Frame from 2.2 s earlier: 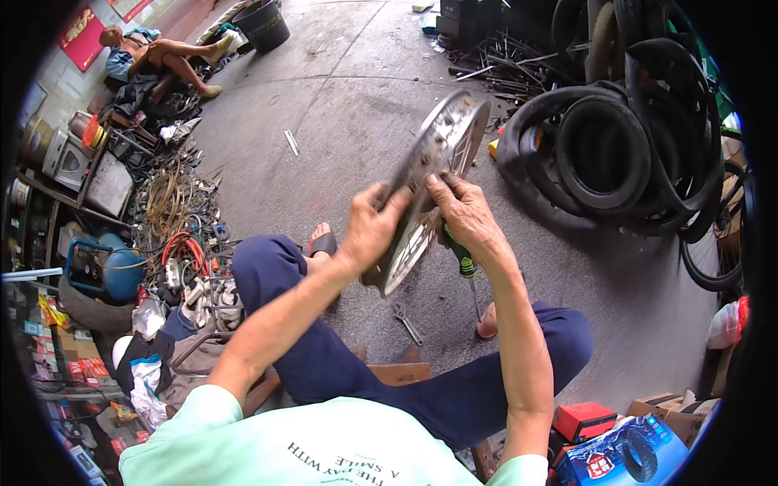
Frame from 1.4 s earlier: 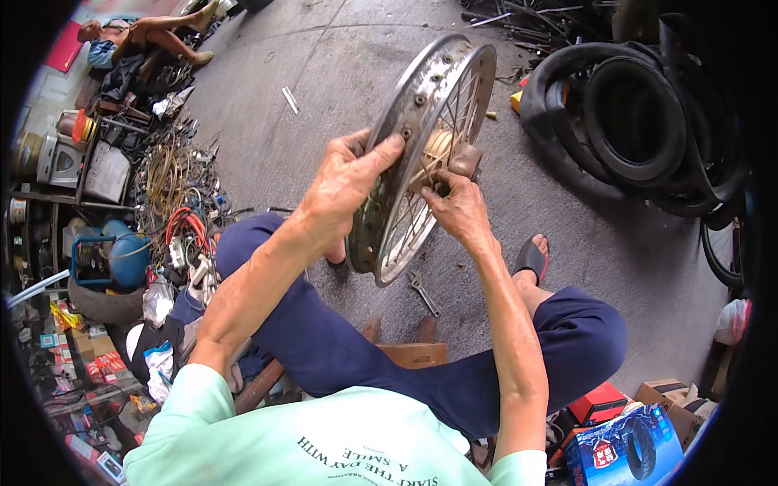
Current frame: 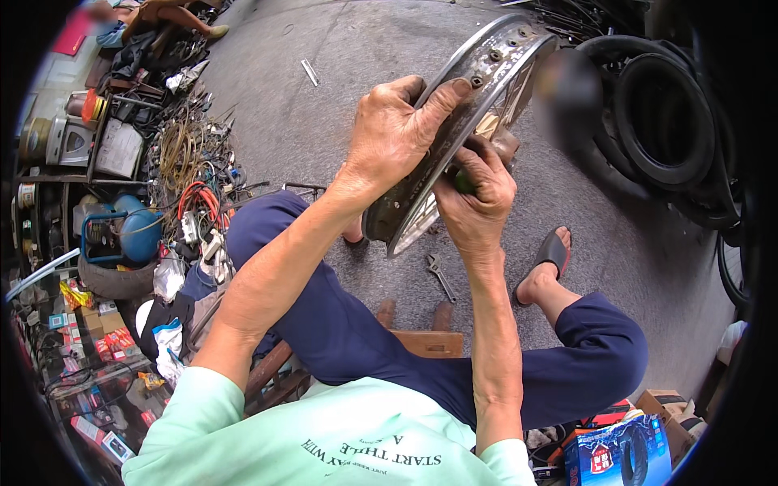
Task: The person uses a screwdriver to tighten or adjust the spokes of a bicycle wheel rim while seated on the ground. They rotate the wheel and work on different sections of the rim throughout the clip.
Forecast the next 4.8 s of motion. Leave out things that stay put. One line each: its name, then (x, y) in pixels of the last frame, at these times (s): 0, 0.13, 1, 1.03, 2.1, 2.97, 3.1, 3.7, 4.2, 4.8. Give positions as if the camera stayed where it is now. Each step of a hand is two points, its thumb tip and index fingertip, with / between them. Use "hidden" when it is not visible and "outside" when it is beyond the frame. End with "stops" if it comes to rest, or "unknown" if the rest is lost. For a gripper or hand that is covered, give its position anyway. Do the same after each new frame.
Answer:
spoked metal wheel: (459, 136) (458, 135) (463, 153) (466, 153) (460, 144) (460, 128) (468, 124) (468, 126) (473, 118) (471, 112)
green and black screwdriver: (463, 182) (462, 181) (604, 292) (606, 297) (521, 302) (532, 134) (547, 98) (581, 96) (585, 75) (550, 40)
left hand: (467, 90)/(437, 123) (466, 87)/(437, 121) (485, 86)/(485, 120) (488, 88)/(488, 122) (480, 78)/(500, 115) (496, 103)/(514, 112) (511, 124)/(526, 110) (513, 130)/(516, 84) (513, 121)/(518, 91) (517, 112)/(516, 82)
right hand: (433, 166)/(437, 136) (435, 164)/(441, 135) (681, 438)/(705, 376) unknown

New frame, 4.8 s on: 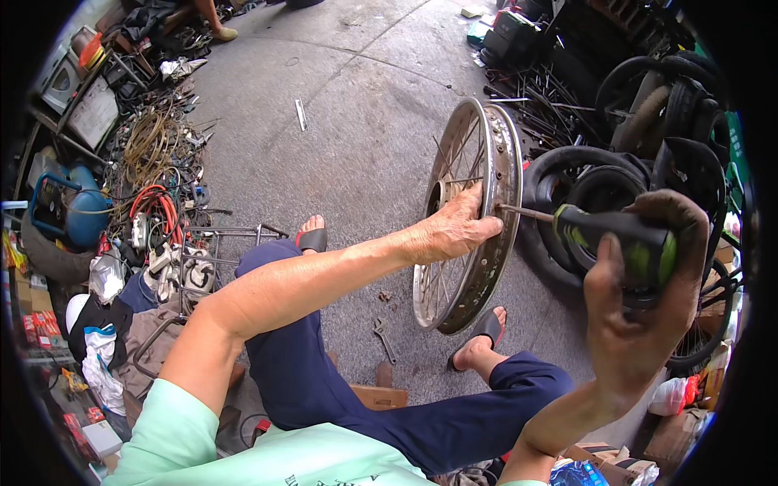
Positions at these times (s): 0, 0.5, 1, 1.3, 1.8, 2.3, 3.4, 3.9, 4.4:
green and black screwdriver: (574, 224) (574, 230) (578, 235) (574, 242) (576, 241) (559, 234) (573, 223) (556, 231) (561, 228)
left hand: (507, 225)/(507, 197) (506, 227)/(508, 197) (505, 241)/(508, 203) (503, 246)/(509, 202) (505, 242)/(518, 201) (508, 248)/(518, 208) (507, 236)/(516, 203) (512, 233)/(509, 210) (511, 234)/(513, 204)
right hand: (610, 238)/(644, 202) (611, 236)/(647, 199) (617, 237)/(644, 215) (597, 255)/(631, 231) (684, 246)/(642, 248) (673, 220)/(634, 199) (646, 222)/(656, 199) (615, 261)/(640, 209) (604, 252)/(644, 205)

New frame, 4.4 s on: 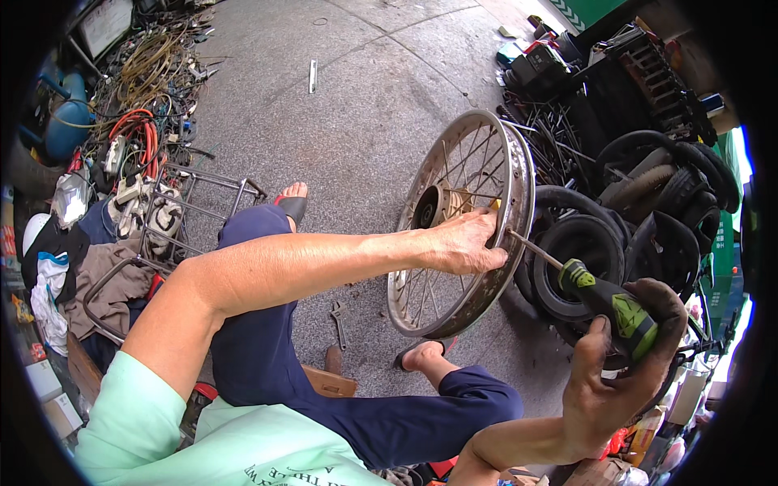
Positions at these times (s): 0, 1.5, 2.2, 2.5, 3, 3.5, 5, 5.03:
spoked metal wheel: (462, 222) (462, 223) (476, 234) (478, 241) (476, 234) stops
green and black screwdriver: (576, 277) (582, 281) (596, 292) (600, 307) (604, 290) (600, 291) (606, 307) (601, 304)
left hand: (507, 260)/(512, 231) (506, 259)/(501, 217) (501, 253)/(516, 203) (498, 254)/(506, 238) (499, 238)/(504, 222) (500, 245)/(506, 228) (497, 258)/(509, 241) (495, 259)/(508, 242)
right hand: (608, 309)/(648, 280) (624, 293)/(650, 283) (623, 307)/(658, 288) (616, 308)/(651, 296) (627, 304)/(658, 290) (615, 315)/(656, 288) (613, 324)/(652, 302) (611, 319)/(648, 303)

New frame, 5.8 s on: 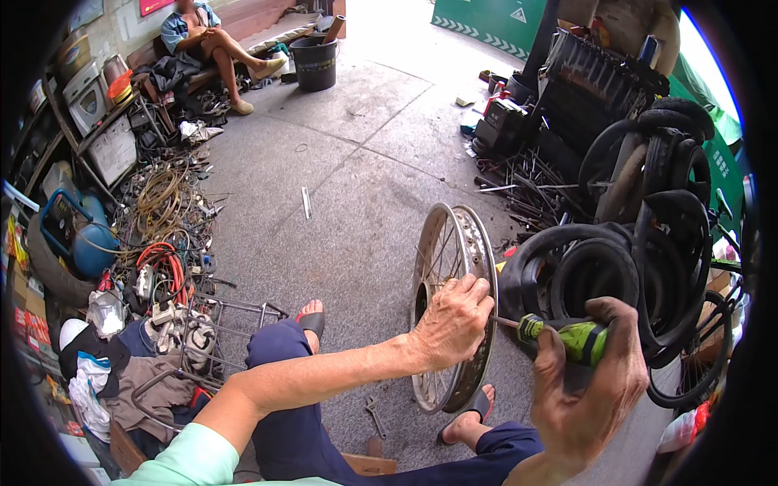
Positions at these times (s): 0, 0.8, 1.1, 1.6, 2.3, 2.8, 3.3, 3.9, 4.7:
green and black screwdriver: (541, 332) (541, 334) (544, 332) (540, 331) (518, 347) (532, 335) (538, 337) (530, 344) (537, 337)
right hand: (559, 335)/(593, 309) (550, 346)/(593, 314) (566, 335)/(597, 318) (551, 338)/(593, 312) (523, 373)/(538, 347) (556, 330)/(585, 310) (565, 330)/(603, 304) (536, 357)/(582, 318) (567, 354)/(591, 319)

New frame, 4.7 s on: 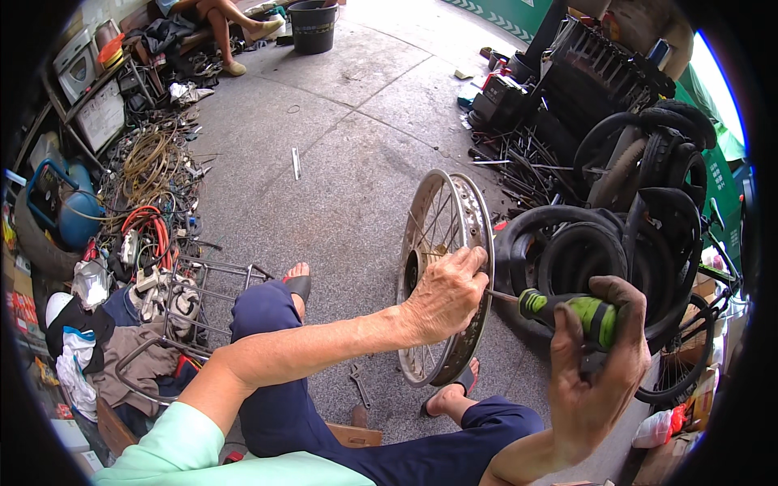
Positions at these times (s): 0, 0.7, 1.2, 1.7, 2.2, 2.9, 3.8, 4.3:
spoked metal wheel: (446, 277) (446, 278) (446, 277) (446, 277) (447, 277) (451, 281) (437, 280) (430, 281)
green and black screwdriver: (541, 307) (541, 308) (540, 309) (542, 309) (612, 346) (485, 341) (500, 358) (483, 358)
left hand: (472, 296)/(474, 284) (471, 295)/(472, 281) (470, 294)/(474, 280) (470, 295)/(473, 280) (476, 293)/(478, 277) (452, 234)/(454, 242) (361, 329)/(355, 328) (454, 315)/(462, 295)
right hand: (571, 327)/(596, 293) (557, 301)/(603, 283) (555, 305)/(602, 283) (554, 306)/(601, 283) (683, 367)/(701, 335) (467, 323)/(477, 320) (482, 333)/(489, 315) (469, 328)/(476, 312)

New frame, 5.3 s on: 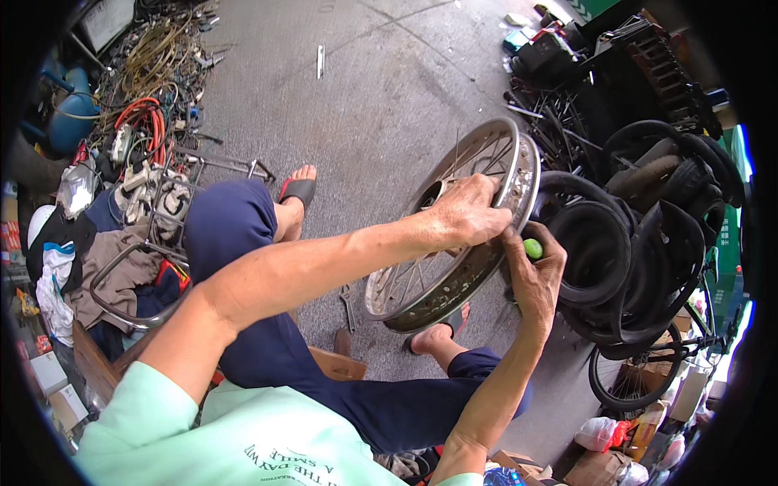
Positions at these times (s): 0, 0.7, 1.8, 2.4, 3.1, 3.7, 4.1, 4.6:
spoked metal wheel: (457, 225) (469, 223) (460, 228) (457, 227) (467, 216) (472, 213) (471, 212) (466, 207)
green and black screwdriver: (525, 265) (620, 262) (606, 241) (595, 224) (613, 298) (590, 278) (585, 267) (573, 272)
left hand: (508, 216)/(495, 211) (500, 221)/(488, 204) (491, 243)/(485, 214) (497, 239)/(487, 214) (506, 209)/(497, 227) (492, 238)/(501, 208) (493, 239)/(501, 206) (469, 222)/(490, 217)
right hand: (515, 231)/(519, 228) (705, 286)/(694, 264) (707, 241)/(677, 240) (684, 177)/(664, 173) (694, 335)/(680, 305) (666, 322)/(651, 291) (650, 288)/(648, 254) (592, 282)/(650, 277)

